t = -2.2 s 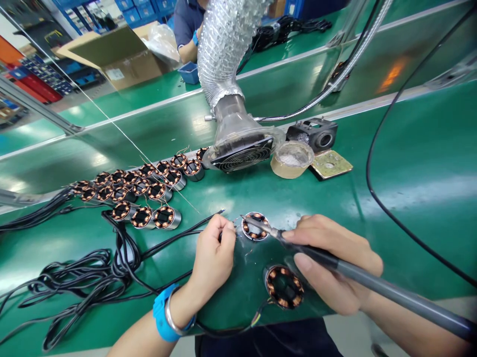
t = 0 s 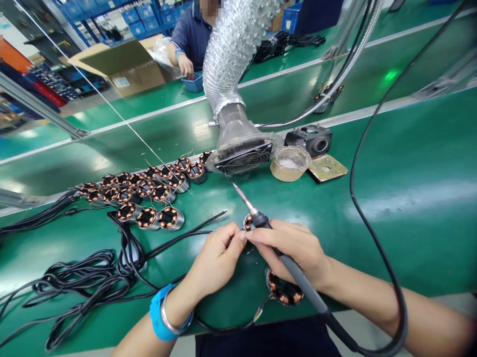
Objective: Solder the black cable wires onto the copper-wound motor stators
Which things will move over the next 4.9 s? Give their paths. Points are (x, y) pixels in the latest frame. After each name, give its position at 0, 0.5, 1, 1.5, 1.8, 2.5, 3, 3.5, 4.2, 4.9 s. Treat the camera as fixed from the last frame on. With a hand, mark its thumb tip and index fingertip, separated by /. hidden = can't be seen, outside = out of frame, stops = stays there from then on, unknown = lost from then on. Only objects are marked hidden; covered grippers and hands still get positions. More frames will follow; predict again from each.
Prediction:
soldering iron: (282, 254) (283, 255) (288, 247) (280, 243) (278, 242) (335, 253) (346, 242) (345, 254) (352, 267) (358, 265)
left hand: (247, 231)/(239, 249) (247, 231)/(240, 248) (246, 225)/(237, 240) (242, 223)/(236, 238) (240, 222)/(235, 238) stops
right hand: (262, 237)/(248, 239) (263, 240)/(248, 242) (256, 246)/(253, 229) (255, 232)/(248, 222) (259, 227)/(248, 224) (288, 232)/(279, 212) (306, 235)/(293, 225) (299, 247)/(287, 236) (307, 254)/(292, 243) (310, 252)/(295, 239)

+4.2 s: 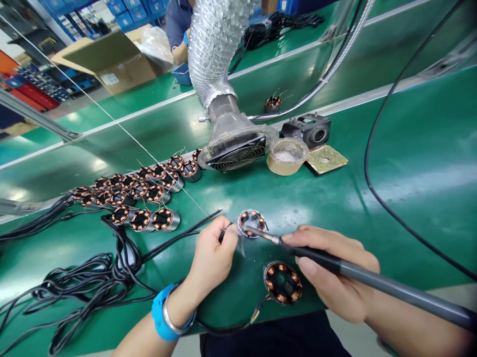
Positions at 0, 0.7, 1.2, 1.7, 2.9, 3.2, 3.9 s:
soldering iron: (350, 271) (357, 268) (365, 252) hidden (275, 233) (273, 234) (267, 228)
left hand: (234, 225)/(229, 242) (233, 224)/(228, 241) (232, 223)/(229, 240) (233, 221)/(234, 237) (229, 221)/(235, 231) (236, 222)/(240, 234) (233, 226)/(235, 240)
right hand: (303, 255)/(286, 245) (306, 253)/(289, 241) (316, 235)/(305, 222) unknown

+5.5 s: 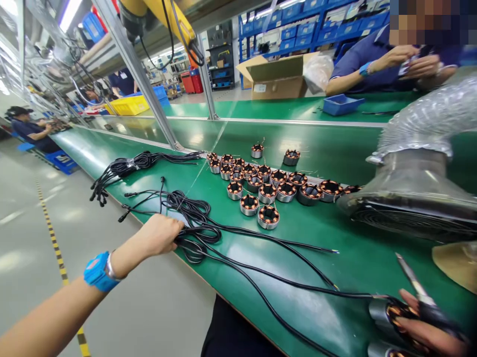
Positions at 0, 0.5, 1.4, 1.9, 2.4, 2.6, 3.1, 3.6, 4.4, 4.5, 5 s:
soldering iron: hidden hidden hidden hidden hidden hidden (410, 300) outside (411, 324) (411, 324) (420, 332)
copper-wound motor stator: hidden hidden (296, 122) (303, 134) stops
copper-wound motor stator: (386, 350) hidden hidden (317, 132) stops
taped black cable bundle: (175, 220) (171, 218) (235, 102) (235, 126) stops
copper-wound motor stator: (291, 158) (291, 158) (291, 158) (291, 158) (248, 157) (250, 154) (359, 286) (340, 290) (304, 286) (306, 288) (308, 289)
copper-wound motor stator: (257, 151) (257, 151) (257, 151) (228, 154) (219, 150) (218, 142) (260, 209) (298, 219) (317, 224) stops
coiled black cable: (200, 233) (200, 233) (200, 233) (200, 233) (200, 233) (200, 233) (200, 233) (200, 233) (174, 199) stops
left hand: (171, 241)/(175, 235) (163, 238)/(170, 236) (230, 110)/(227, 104) (226, 143)/(223, 141) (221, 142)/(217, 140) (221, 133)/(214, 135) (267, 205)/(253, 207) (308, 239)/(314, 233) (383, 277)/(346, 281) (377, 292)/(338, 289) (351, 320)/(336, 315)

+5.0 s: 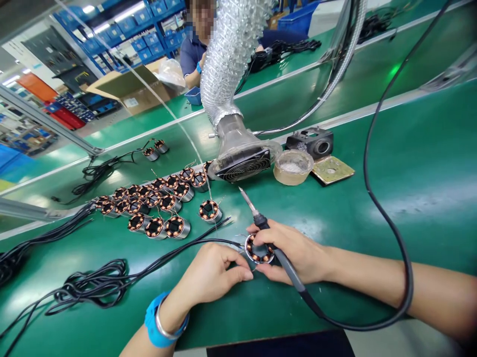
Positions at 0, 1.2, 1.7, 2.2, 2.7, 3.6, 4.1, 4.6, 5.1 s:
soldering iron: (276, 249) (294, 256) (286, 266) (279, 265) (267, 267) (263, 262) (261, 260) (270, 248) (280, 240)
copper-wound motor stator: (259, 248) (267, 242) hidden hidden hidden hidden hidden (261, 247) hidden
coiled black cable: (93, 286) (88, 294) (82, 299) (87, 297) (85, 298) (79, 306) (83, 298) stops
thin solder wire: (175, 119) (122, 71) (96, 83) (79, 99) (80, 74) (85, 83) (88, 88) (99, 114) (99, 114)
left hand: (252, 275)/(248, 278) (243, 247)/(244, 254) (241, 251)/(240, 233) (227, 241)/(226, 210) (241, 257)/(237, 223) (248, 273)/(242, 227) (239, 256)/(233, 221) (233, 249)/(245, 244) (244, 235)/(246, 246)
right hand: (262, 262)/(256, 247) (265, 249)/(262, 245) (259, 256)/(258, 260) (254, 253)/(250, 261) (248, 259)/(234, 257) unknown

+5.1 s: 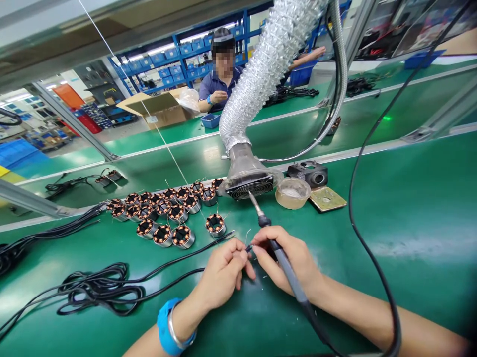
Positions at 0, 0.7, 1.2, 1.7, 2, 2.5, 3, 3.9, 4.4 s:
soldering iron: (280, 254) (284, 258) (279, 276) (318, 265) (339, 261) (336, 257) (331, 264) (330, 281) (327, 285)
coiled black cable: (98, 289) (99, 285) (105, 281) (105, 280) (109, 278) (114, 274) (117, 273) (119, 272) (122, 272)
left hand: (248, 248)/(248, 259) (249, 258)/(245, 268) (253, 256)/(249, 268) (243, 244)/(243, 249) stops
right hand: (260, 248)/(257, 244) (261, 249)/(259, 243) (264, 263)/(248, 260) (286, 247)/(272, 233) (302, 251)/(292, 243) (297, 249)/(291, 239) (291, 255)/(284, 246) (295, 268)/(282, 253) (291, 271)/(280, 256)

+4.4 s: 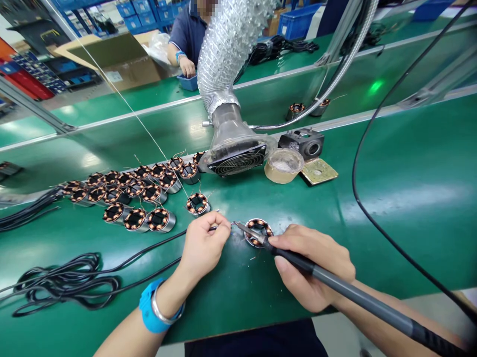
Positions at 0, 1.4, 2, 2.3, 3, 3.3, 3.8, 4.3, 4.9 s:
soldering iron: (324, 275) (292, 251) (277, 244) (275, 235) (344, 243) (340, 238) (336, 269) (345, 283) (347, 283)
coiled black cable: (63, 283) (56, 291) (50, 295) (55, 290) (60, 289) (63, 288) (64, 287) stops
right hand: (281, 256)/(271, 244) (261, 231)/(245, 229) (252, 233)/(241, 228) (252, 228)/(244, 218) (297, 235)/(286, 225) (297, 230)/(287, 222) (290, 253)/(278, 243) (300, 265)/(290, 250) (300, 260)/(289, 247)

